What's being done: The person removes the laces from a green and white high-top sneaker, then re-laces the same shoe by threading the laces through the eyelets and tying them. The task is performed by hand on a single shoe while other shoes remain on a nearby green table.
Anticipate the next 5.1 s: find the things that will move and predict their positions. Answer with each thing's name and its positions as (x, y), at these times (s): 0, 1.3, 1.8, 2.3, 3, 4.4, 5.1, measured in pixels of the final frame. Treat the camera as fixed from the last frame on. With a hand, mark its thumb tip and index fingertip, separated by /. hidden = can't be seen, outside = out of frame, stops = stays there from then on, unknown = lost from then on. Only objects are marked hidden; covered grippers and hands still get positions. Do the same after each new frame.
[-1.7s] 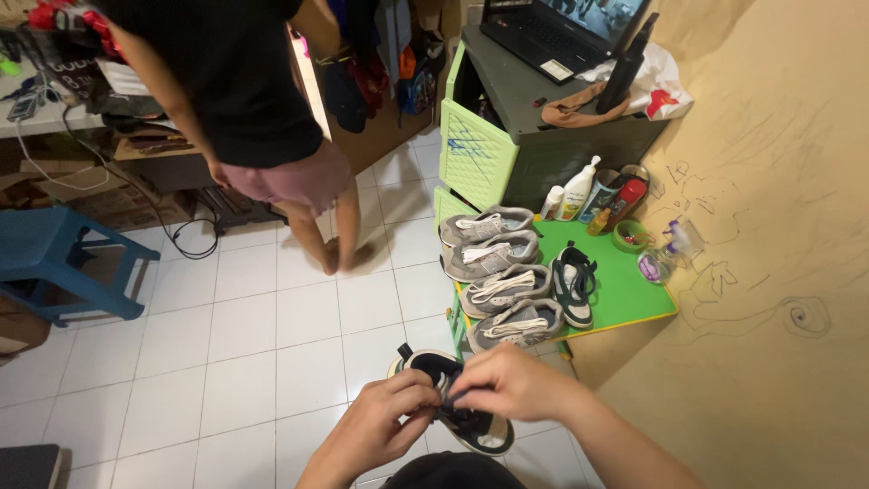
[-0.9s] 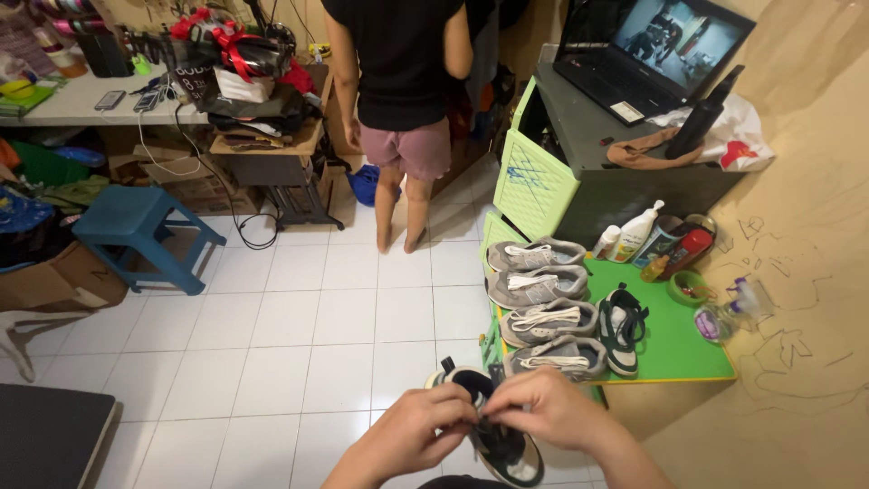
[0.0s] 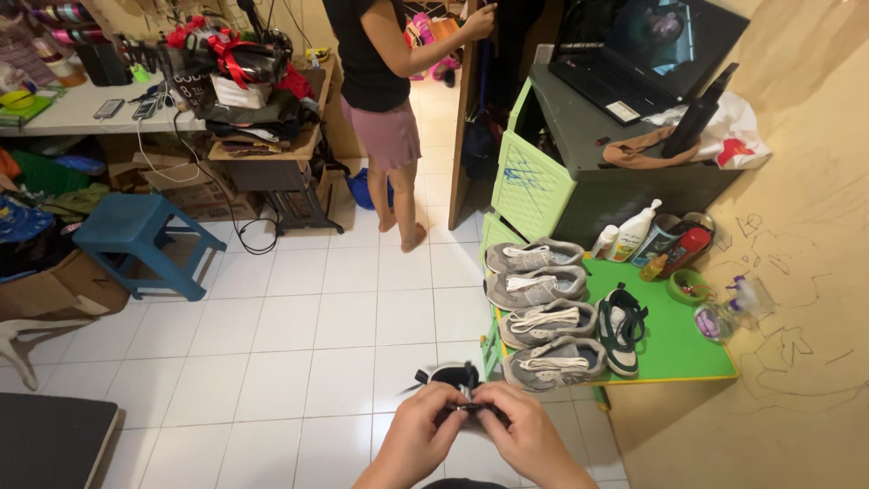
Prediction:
green and white high-top sneaker: (455, 394) (467, 387) (468, 415) (474, 413) (449, 367) (470, 400) (466, 389)
dark shoelace: (470, 405) (466, 370) (461, 389) (466, 385) (452, 394) (461, 396) (469, 378)
left hand: (462, 417)/(463, 405) (451, 371)/(454, 354) (454, 396)/(451, 377) (462, 392)/(455, 370) (429, 355)/(422, 333) (448, 379)/(446, 367) (455, 367)/(451, 355)
right hand: (481, 412)/(478, 398) (483, 388)/(480, 361) (467, 401)/(464, 386) (474, 389)/(474, 383) outside/(464, 485) (462, 390)/(473, 378) (475, 383)/(482, 375)

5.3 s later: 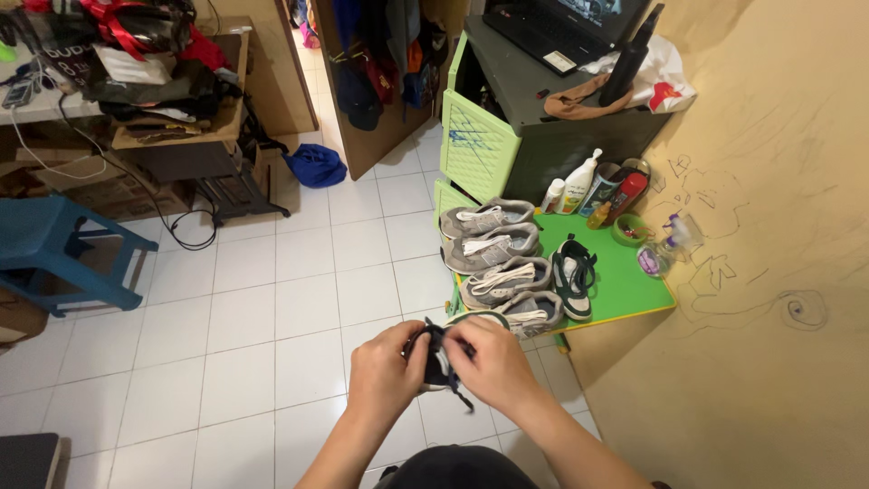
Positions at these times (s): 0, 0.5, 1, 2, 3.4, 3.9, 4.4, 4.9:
green and white high-top sneaker: (443, 352) (434, 344) (453, 364) (450, 347) (460, 405) (474, 419) (461, 410) (457, 397)
dark shoelace: (444, 356) (447, 347) (458, 361) (440, 354) (453, 394) (457, 404) (447, 397) (450, 387)
left hand: (426, 335)/(422, 326) (405, 323)/(403, 317) (444, 342)/(441, 334) (410, 336)/(407, 324) (441, 384)/(445, 371) (438, 390)/(444, 378) (429, 390)/(438, 379) (431, 377)/(438, 366)
right hand: (447, 344)/(452, 341) (497, 380)/(504, 380) (458, 345)/(466, 341) (482, 271)/(481, 256) (462, 370)/(466, 362) (467, 387)/(472, 375) (455, 384)/(455, 374) (461, 375)/(453, 363)

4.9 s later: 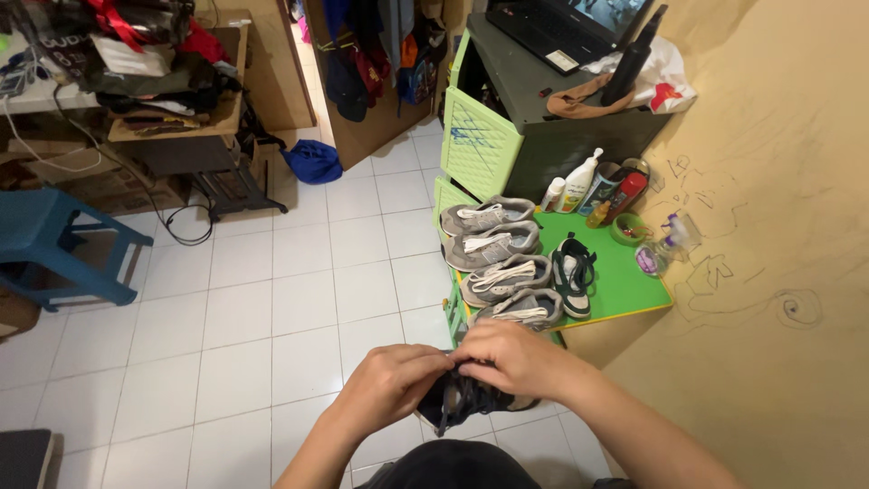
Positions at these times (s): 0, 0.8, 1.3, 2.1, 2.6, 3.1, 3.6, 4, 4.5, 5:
green and white high-top sneaker: (464, 394) (466, 375) (469, 383) (453, 368) (461, 340) (448, 344) (442, 361) (447, 353) (450, 382) (451, 381)
dark shoelace: (456, 384) (455, 354) (463, 366) (442, 362) (442, 362) (473, 330) (464, 346) stops
left hand: (438, 375)/(445, 363) (434, 362)/(440, 351) (442, 368)/(448, 357) (403, 342)/(408, 332) (388, 339)/(396, 291) (422, 355)/(414, 329) (443, 378)/(430, 326) (446, 372)/(431, 337) (459, 365)/(449, 365) (457, 358)/(447, 362)
right hand: (468, 372)/(460, 360) (485, 306)/(483, 301) (472, 348)/(468, 343) (491, 385)/(477, 326) (513, 352)/(502, 310) (494, 337)/(501, 310) (465, 352)/(471, 350) (471, 356)/(480, 352) (472, 367)/(480, 358) (470, 366)/(473, 357)

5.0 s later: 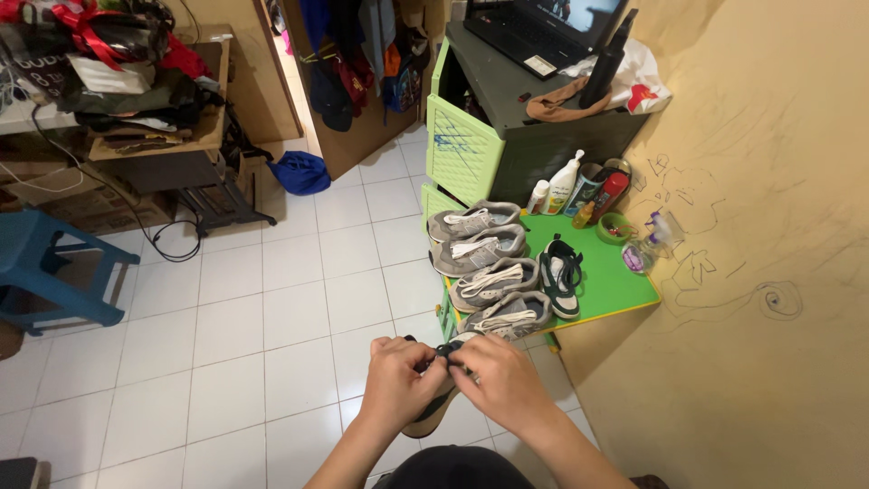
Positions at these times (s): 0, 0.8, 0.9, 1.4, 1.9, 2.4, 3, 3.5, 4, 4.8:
green and white high-top sneaker: (437, 384) (435, 371) (435, 370) (434, 376) (438, 376) (416, 358) (438, 378) (484, 333) (524, 326) (445, 389)
left hand: (442, 362)/(432, 366) (434, 345)/(428, 353) (426, 340)/(421, 345) (425, 341)/(423, 343) (445, 354)/(439, 352) (405, 337)/(401, 339) (419, 356)/(416, 361) (424, 363)/(428, 361) (462, 371)/(476, 350) (442, 372)/(436, 363)
right hand: (455, 369)/(457, 360) (451, 360)/(453, 354) (452, 366)/(453, 361) (458, 365)/(459, 359) (453, 368)/(451, 347) (512, 375)/(511, 374) (503, 321)/(534, 280) (493, 363)/(493, 310) (533, 370)/(518, 299) (462, 367)/(460, 352)

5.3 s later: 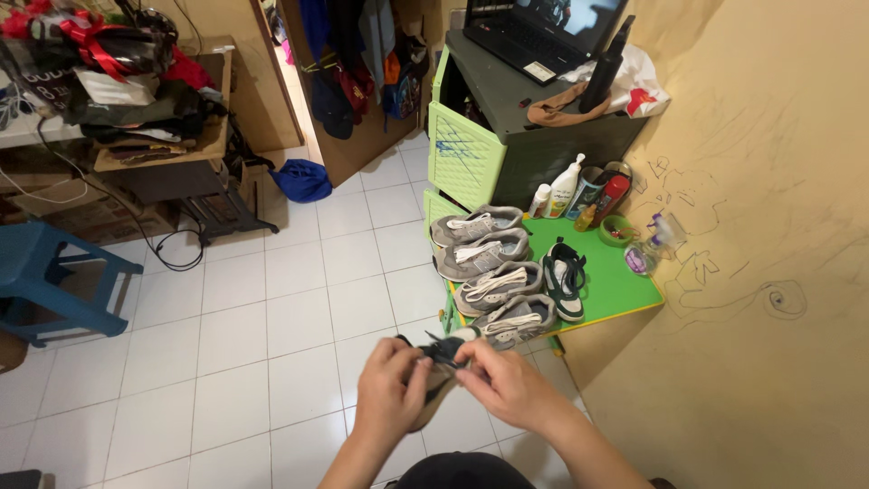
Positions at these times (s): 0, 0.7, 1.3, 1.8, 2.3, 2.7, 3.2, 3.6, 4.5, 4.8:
green and white high-top sneaker: (440, 372) (454, 375) (474, 372) (476, 390) (472, 386) (474, 397) (460, 371) (462, 367) (447, 357) (450, 355)
dark shoelace: (444, 350) (457, 363) (472, 356) (469, 382) (474, 370) (474, 377) (460, 364) (460, 364) (438, 348) (453, 343)
left hand: (425, 361)/(421, 355) (441, 374)/(447, 362) (442, 390)/(447, 377) (443, 390)/(450, 382) (440, 393)/(450, 383) (440, 399)/(449, 392) (436, 378)/(443, 369) (422, 353)/(424, 332) (415, 335)/(414, 332) (430, 339)/(426, 331)
right hand: (464, 375)/(465, 361) (466, 366)/(450, 359) (476, 334)/(474, 332) (474, 366)/(464, 359) (496, 357)/(475, 328) (484, 351)/(475, 347) (492, 373)/(479, 351) (502, 366)/(493, 333) (462, 370)/(469, 369) (468, 350)/(472, 347)

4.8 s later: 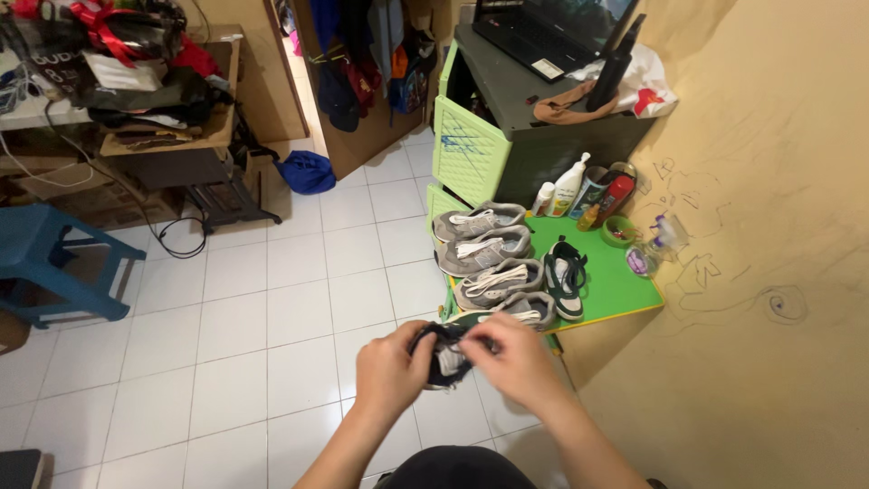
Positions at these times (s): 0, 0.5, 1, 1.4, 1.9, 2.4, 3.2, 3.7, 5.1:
green and white high-top sneaker: (451, 352) (461, 355) (436, 340) (459, 354) (448, 349) (462, 351) (454, 312) (451, 301) (471, 349)
dark shoelace: (455, 340) (462, 346) (451, 352) (459, 351) (453, 360) (443, 347) (452, 300) (452, 300) (473, 336)
left hand: (431, 336)/(428, 327) (444, 339)/(443, 332) (404, 326)/(401, 322) (440, 342)/(436, 332) (417, 338)/(415, 333) (432, 348)/(428, 340) (402, 335)/(402, 321) (431, 361)/(420, 344) (514, 307)/(549, 301)
right hand: (469, 348)/(474, 344) (454, 350)/(459, 349) (514, 401)/(518, 402) (461, 367)/(467, 350) (485, 400)/(490, 402) (439, 363)/(447, 366) (453, 375)/(476, 311) (469, 354)/(484, 300) (511, 344)/(500, 330)

